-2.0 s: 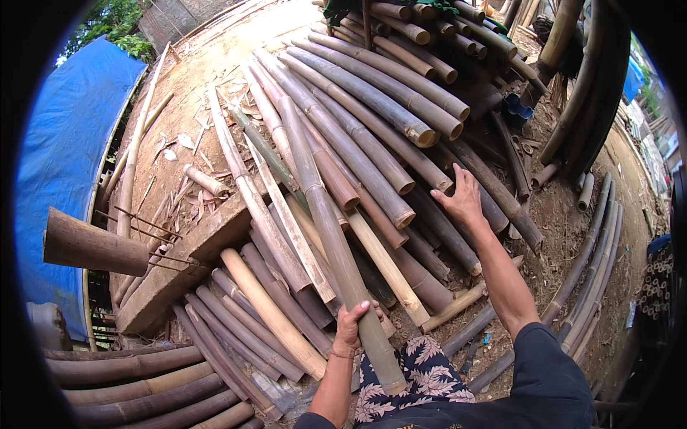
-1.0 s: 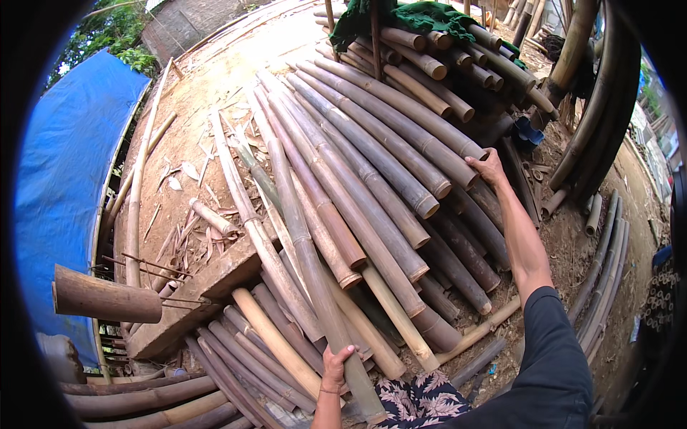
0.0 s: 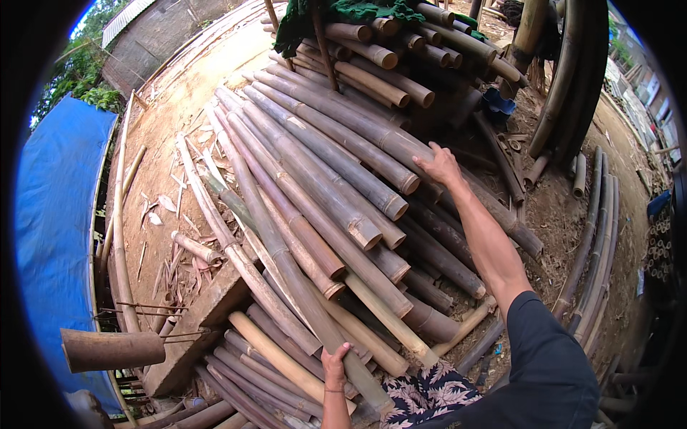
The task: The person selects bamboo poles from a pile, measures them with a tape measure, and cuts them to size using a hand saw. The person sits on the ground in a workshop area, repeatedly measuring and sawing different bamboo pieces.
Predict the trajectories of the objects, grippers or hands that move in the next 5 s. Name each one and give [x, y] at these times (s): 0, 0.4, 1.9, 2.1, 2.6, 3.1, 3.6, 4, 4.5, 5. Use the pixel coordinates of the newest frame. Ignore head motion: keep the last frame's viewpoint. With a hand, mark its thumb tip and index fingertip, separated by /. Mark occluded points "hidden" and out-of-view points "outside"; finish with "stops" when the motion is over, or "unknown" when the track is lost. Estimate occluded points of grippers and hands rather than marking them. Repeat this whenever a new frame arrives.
grey-green bamboo pole: [281, 255] [284, 259] [271, 278] stops
dark brown bamboo pole: [346, 32] [346, 32] [346, 32] [337, 38] [365, 46] [445, 72] [408, 203] [412, 240] [428, 355] [421, 381]
thick blue-grey bamboo pole: [354, 120] [323, 143] [309, 155] [309, 155] [309, 155] [309, 155] [309, 155] [309, 155] hidden hidden
left hand: [346, 344]/[343, 340] [333, 318]/[325, 317] [315, 216]/[301, 203] [316, 225]/[303, 209] [313, 222]/[300, 207] [312, 221]/[300, 206] [305, 219]/[300, 212] [396, 284]/[415, 270] [449, 394]/[455, 380] [450, 422]/[445, 410]
right hand: [415, 160]/[431, 146] [364, 222]/[372, 196] [355, 69]/[352, 36] [357, 47]/[357, 28] [419, 72]/[422, 50] [602, 215]/[594, 195] [502, 353]/[493, 336] [487, 404]/[496, 374] [492, 426]/[498, 407] [495, 420]/[501, 405]

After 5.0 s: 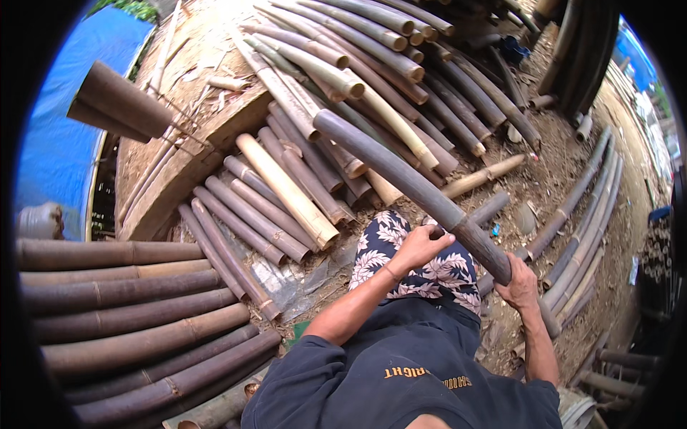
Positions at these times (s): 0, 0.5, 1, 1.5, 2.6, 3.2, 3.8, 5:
dark brown bamboo pole: [419, 188] [517, 219] [459, 218] [449, 232] [470, 314] [435, 302] [456, 307] [463, 312]
black tape measure with green tape: hidden hidden [455, 405] [455, 405] [455, 405] [455, 405] [455, 405] [463, 362]
hand saw: hidden [516, 376] [516, 376] [516, 376] [516, 376] [516, 376] [509, 379] [492, 395]
left hand: [449, 242]/[442, 234] [433, 230]/[439, 206] [409, 237]/[410, 217] [416, 243]/[417, 223] [412, 303]/[424, 289] [420, 305]/[437, 287] [412, 295]/[427, 282] [464, 354]/[457, 348]
right hand: [498, 282]/[507, 252] [499, 261]/[525, 249] [499, 348]/[481, 336] [498, 395]/[495, 388] [449, 354]/[473, 357] [470, 360]/[487, 357] [474, 395]/[487, 394] [456, 367]/[467, 350]

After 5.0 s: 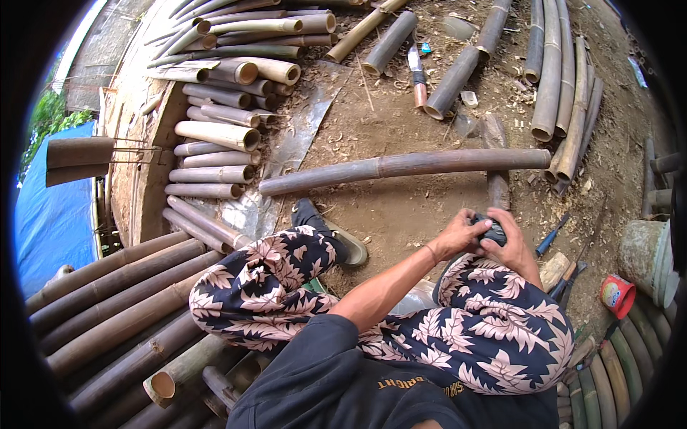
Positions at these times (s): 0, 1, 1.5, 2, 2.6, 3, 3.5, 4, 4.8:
dark brown bamboo pole: [403, 164] [403, 164] [403, 164] [403, 164] [382, 167] [418, 98] outside outside outside
black tape measure with green tape: [488, 231] [573, 154] [569, 156] [568, 157] hidden hidden hidden hidden hidden
left hand: [492, 222]/[482, 220] [252, 187]/[253, 190] [247, 186]/[250, 190] [246, 189]/[248, 195] [406, 181]/[399, 152] [396, 136]/[385, 110] outside [239, 55]/[248, 59] [272, 176]/[276, 186]
right hand: [487, 246]/[495, 216] [569, 170]/[570, 151] [562, 168]/[566, 149] [565, 173]/[566, 152] [514, 263]/[525, 249] [481, 237]/[504, 217] [411, 104]/[432, 74] outside [194, 12]/[202, 2]

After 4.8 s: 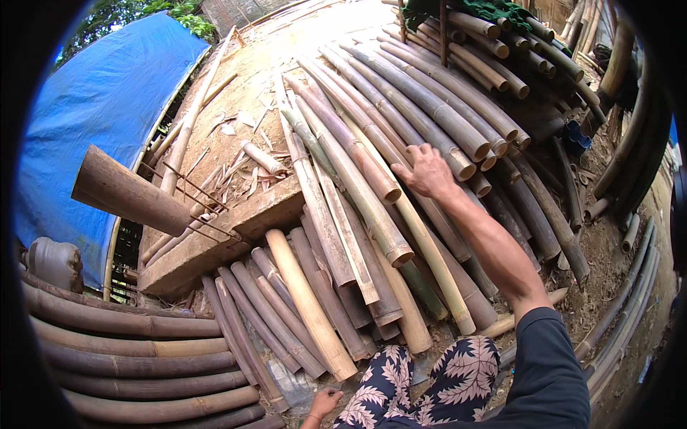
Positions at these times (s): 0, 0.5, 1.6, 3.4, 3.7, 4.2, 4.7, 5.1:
grey-green bamboo pole: [349, 177] [349, 177] [349, 177] [349, 177] [366, 192] [366, 217] [358, 224] [348, 217]
reddish-brown bamboo pole: [346, 137] [368, 142] [332, 180] [306, 170] [339, 181] [369, 158] stops
pale yellow bamboo pole: [419, 236] [419, 236] [419, 236] [421, 219] [450, 268] stops
long grey bamboo pole: [403, 109] [403, 109] [402, 135] [409, 146] stops
left hand: [343, 393]/[338, 394] [347, 392]/[343, 393] [371, 282]/[345, 262] [300, 251]/[312, 242] [390, 248]/[355, 237] [378, 234]/[369, 239] [392, 275]/[385, 276] [386, 285]/[374, 278]
right hand: [400, 166]/[416, 153] [425, 168]/[411, 182] [448, 217]/[465, 202] [447, 303]/[454, 295] [392, 278]/[411, 243] [430, 312]/[401, 329] [498, 173]/[510, 155] [486, 134]/[504, 131]

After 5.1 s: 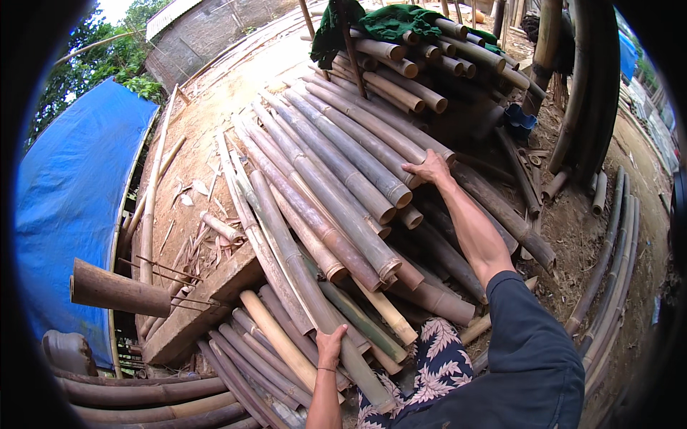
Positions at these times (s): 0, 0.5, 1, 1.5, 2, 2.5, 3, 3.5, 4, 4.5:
grey-green bamboo pole: [298, 273] [299, 262] [294, 264] [294, 262] [304, 271] [308, 271] [315, 277] stops
long brown bamboo pole: [392, 120] [392, 120] [382, 123] [405, 163] [440, 206] [450, 216] [446, 224] [389, 279] [455, 353] [478, 358]
left hand: [345, 325]/[335, 320] [338, 327]/[333, 325] [336, 330]/[330, 329] [339, 327]/[333, 326] [344, 323]/[336, 321] [347, 314]/[332, 312] [393, 294]/[394, 283] [427, 321]/[439, 312] [425, 388]/[450, 369] [439, 416]/[451, 397]
right hand: [406, 165]/[428, 153] [396, 190]/[409, 195] [424, 151]/[414, 161] [459, 220]/[429, 231] [499, 335]/[511, 303] [517, 347]/[502, 337] [517, 379]/[535, 357] [495, 380]/[507, 354] [501, 404]/[526, 401] outside

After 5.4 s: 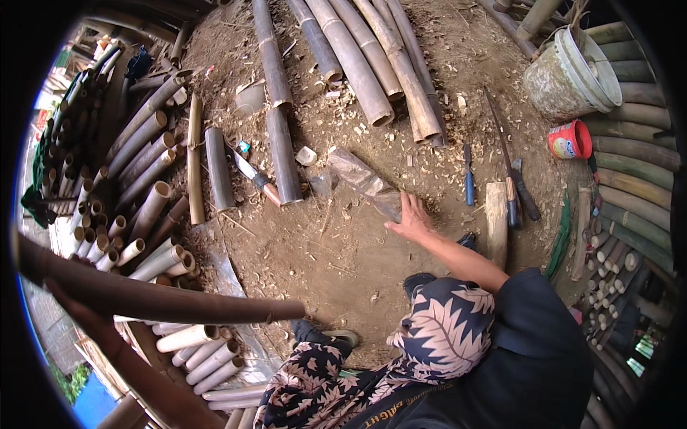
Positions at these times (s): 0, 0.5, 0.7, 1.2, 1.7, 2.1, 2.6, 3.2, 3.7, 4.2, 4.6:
long brown bamboo pole: [150, 300] [295, 241] [320, 238] [333, 240] [333, 240] [333, 240] [333, 240] [333, 240] [341, 236] stops
black tape measure with green tape: [467, 242] [467, 242] [457, 249] [422, 266] [376, 258] [375, 236] [363, 239] [402, 191] stops
brown wooden block: [367, 182] [368, 214] stops
left hand: [59, 276]/[78, 252] [230, 314]/[239, 301] [270, 302]/[280, 293] [327, 278]/[339, 274] [338, 286]/[333, 285] [253, 356]/[257, 351] [269, 336]/[273, 336] [290, 280]/[283, 279] [342, 239]/[338, 235] [327, 259]/[322, 255] [329, 262]/[327, 256]
right hand: [391, 224]/[407, 191] [427, 253]/[435, 219] [453, 263]/[455, 232] [425, 250]/[405, 250] [389, 254]/[363, 239] [397, 211]/[381, 202] [373, 238]/[351, 219] [403, 198]/[387, 182] stops

